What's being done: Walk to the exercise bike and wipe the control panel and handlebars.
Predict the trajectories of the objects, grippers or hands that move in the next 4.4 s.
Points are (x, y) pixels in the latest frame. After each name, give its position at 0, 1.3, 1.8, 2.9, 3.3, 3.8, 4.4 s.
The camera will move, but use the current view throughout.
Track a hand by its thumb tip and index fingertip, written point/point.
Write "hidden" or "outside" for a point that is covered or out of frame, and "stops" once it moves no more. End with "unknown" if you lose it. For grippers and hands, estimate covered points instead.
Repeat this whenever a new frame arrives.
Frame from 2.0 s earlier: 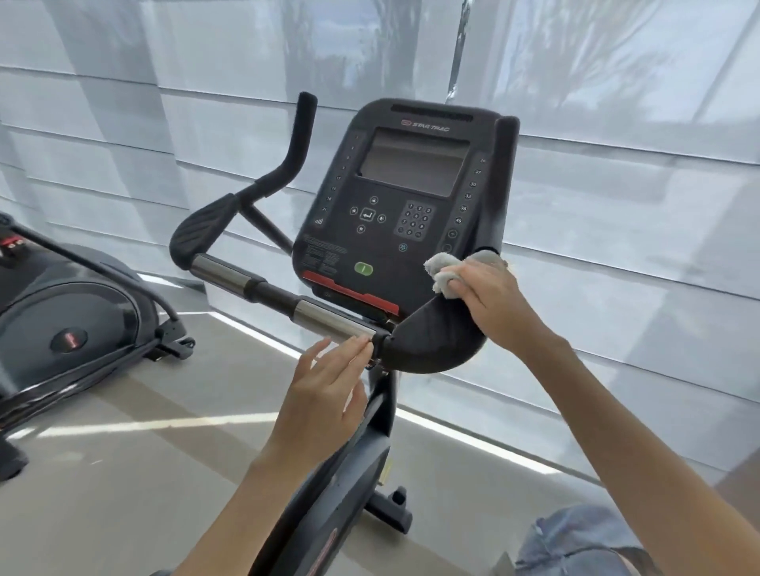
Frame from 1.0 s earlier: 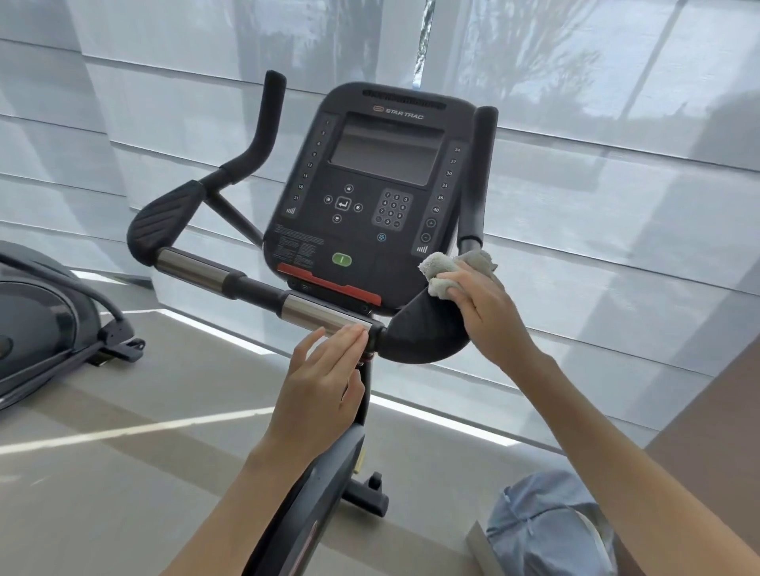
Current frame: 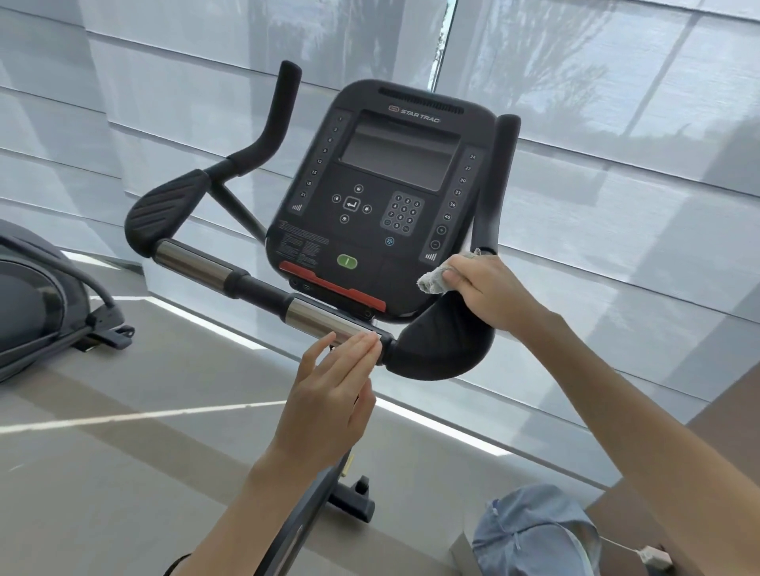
light gray-green cleaning cloth: (449, 273) (443, 341) (485, 283) (482, 280) (460, 318) (508, 280) (490, 297)
left hand: (371, 377)/(378, 346) (365, 380)/(378, 343) (360, 383)/(377, 344) (368, 390)/(379, 348) (350, 398)/(372, 344) (370, 407)/(383, 351) (363, 411)/(383, 350)
right hand: (447, 270)/(454, 284) (447, 354)/(428, 346) (487, 260)/(469, 264) (479, 280)/(463, 280) (439, 340)/(427, 335) (511, 273)/(493, 273) (494, 308)/(479, 295)

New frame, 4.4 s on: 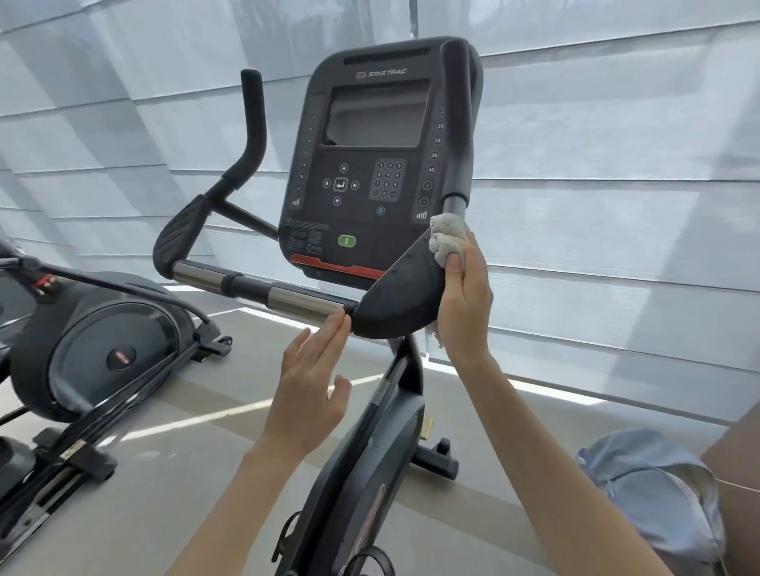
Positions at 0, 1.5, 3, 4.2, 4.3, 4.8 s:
light gray-green cleaning cloth: (446, 245) (376, 260) (289, 294) (339, 316) (345, 317) (304, 300)
left hand: (340, 376)/(348, 318) (266, 340)/(262, 294) (252, 335)/(251, 293) (242, 333)/(243, 293) (242, 333)/(242, 294) (235, 334)/(243, 294)
right hand: (452, 254)/(436, 245) (368, 261)/(384, 280) (270, 311)/(260, 280) (322, 307)/(311, 288) (329, 308)/(319, 288) (285, 298)/(278, 275)

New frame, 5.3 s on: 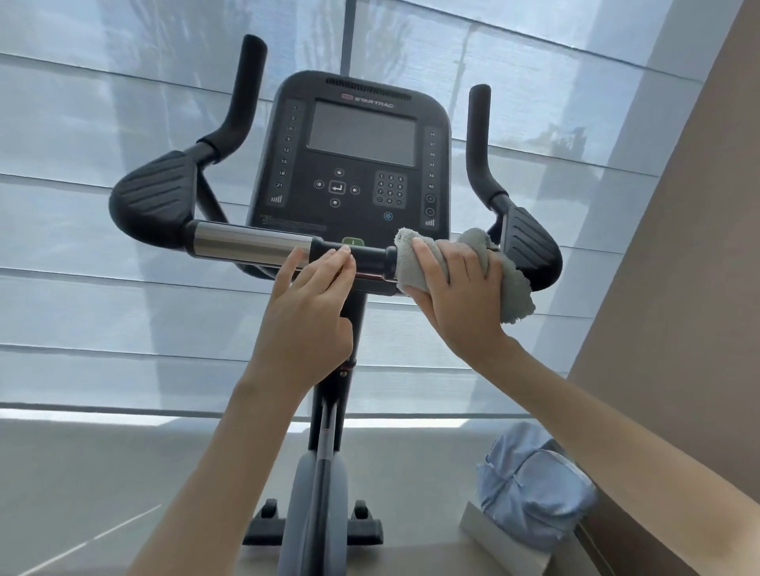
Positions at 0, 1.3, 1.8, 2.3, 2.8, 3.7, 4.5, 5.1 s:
light gray-green cleaning cloth: (463, 270) (367, 259) (399, 262) (401, 263) (440, 265) (463, 266) (408, 262) (509, 288)
left hand: (327, 321)/(343, 265) (273, 298)/(281, 231) (274, 305)/(280, 239) (284, 291)/(280, 235) (297, 279)/(281, 229) (296, 294)/(281, 229) (300, 293)/(276, 222) (418, 392)/(392, 302)
right hand: (408, 270)/(424, 237) (320, 246)/(337, 249) (346, 272)/(346, 233) (359, 238)/(377, 258) (395, 280)/(395, 239) (420, 277)/(422, 246) (373, 249)/(386, 255) (514, 306)/(489, 264)

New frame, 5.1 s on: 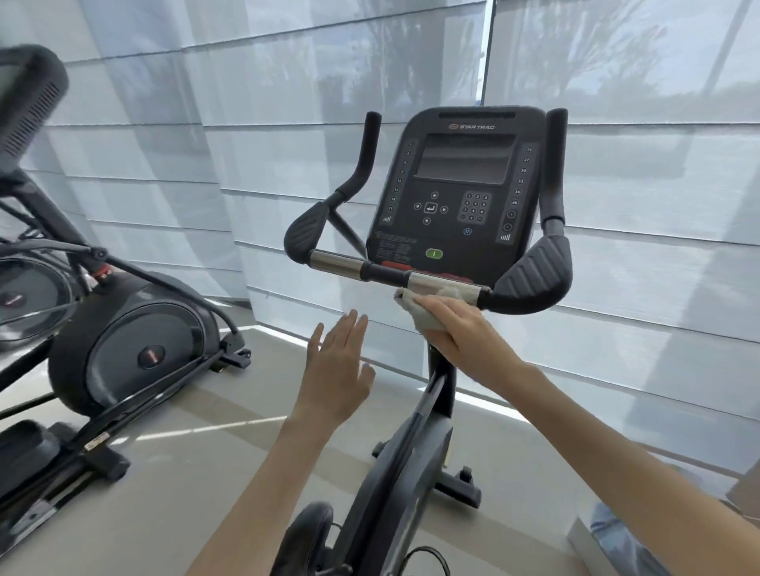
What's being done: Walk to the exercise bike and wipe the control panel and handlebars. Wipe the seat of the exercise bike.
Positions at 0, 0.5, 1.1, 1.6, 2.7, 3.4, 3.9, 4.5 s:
light gray-green cleaning cloth: (424, 312) outside outside outside (300, 529) (313, 518) outside outside
left hand: (369, 359)/(362, 310) outside outside outside outside outside outside outside/(182, 557)
right hand: (422, 324)/(415, 297) outside/(349, 538) outside outside (266, 541)/(289, 513) (292, 517)/(316, 498) outside/(282, 575) outside

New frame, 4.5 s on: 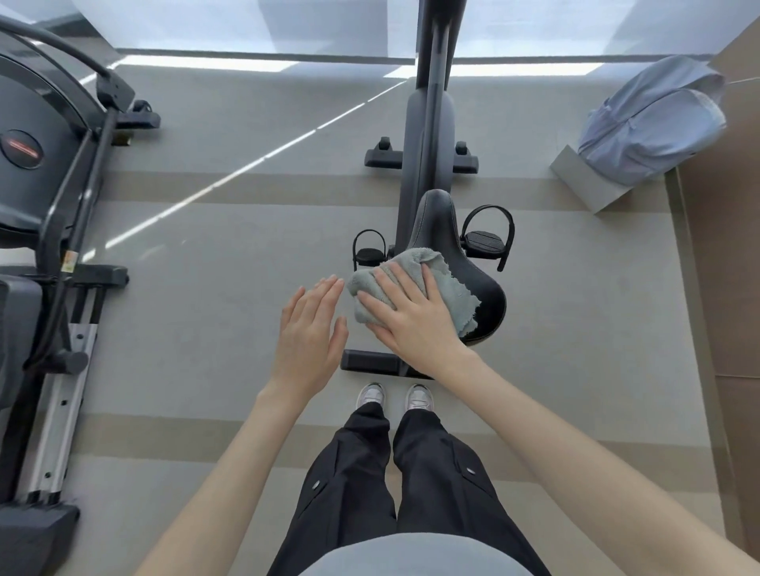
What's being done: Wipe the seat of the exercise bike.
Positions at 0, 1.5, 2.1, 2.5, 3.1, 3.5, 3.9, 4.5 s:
light gray-green cleaning cloth: (416, 290) (454, 255) (438, 207) (471, 274) (442, 217) (479, 285) (437, 212) (485, 291)
left hand: (338, 314)/(337, 282) (407, 298)/(400, 277) (407, 278)/(401, 266) (427, 283)/(421, 265) (425, 288)/(421, 266) (426, 295)/(421, 273) (424, 292)/(417, 264) (427, 294)/(426, 267)
right hand: (373, 315)/(373, 297) (426, 263)/(435, 225) (419, 219)/(440, 183) (456, 280)/(469, 245) (425, 225)/(449, 192) (467, 290)/(471, 253) (424, 214)/(438, 178) (474, 304)/(480, 271)

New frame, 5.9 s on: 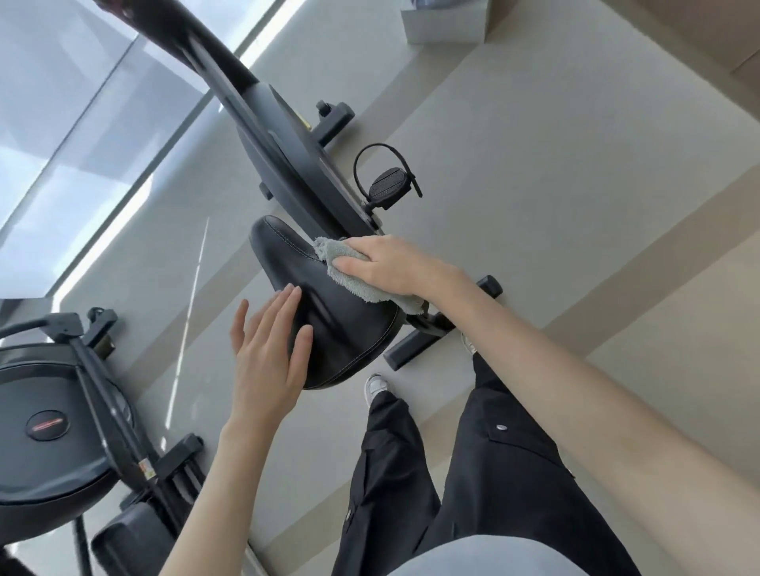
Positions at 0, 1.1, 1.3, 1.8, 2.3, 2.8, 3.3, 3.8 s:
light gray-green cleaning cloth: (362, 273) (379, 285) (383, 289) (330, 366) (379, 305) (320, 375) (370, 319) (315, 359)
left hand: (302, 321)/(297, 290) (275, 331)/(301, 298) (273, 327)/(300, 298) (265, 310)/(293, 283) (265, 316)/(296, 285) (265, 319)/(296, 285) (249, 302)/(288, 288) (229, 261)/(262, 251)
right hand: (337, 259)/(345, 271) (372, 264)/(393, 240) (374, 270)/(401, 247) (298, 361)/(341, 348) (375, 293)/(415, 275) (288, 363)/(333, 365) (364, 309)/(409, 300) (292, 325)/(330, 338)

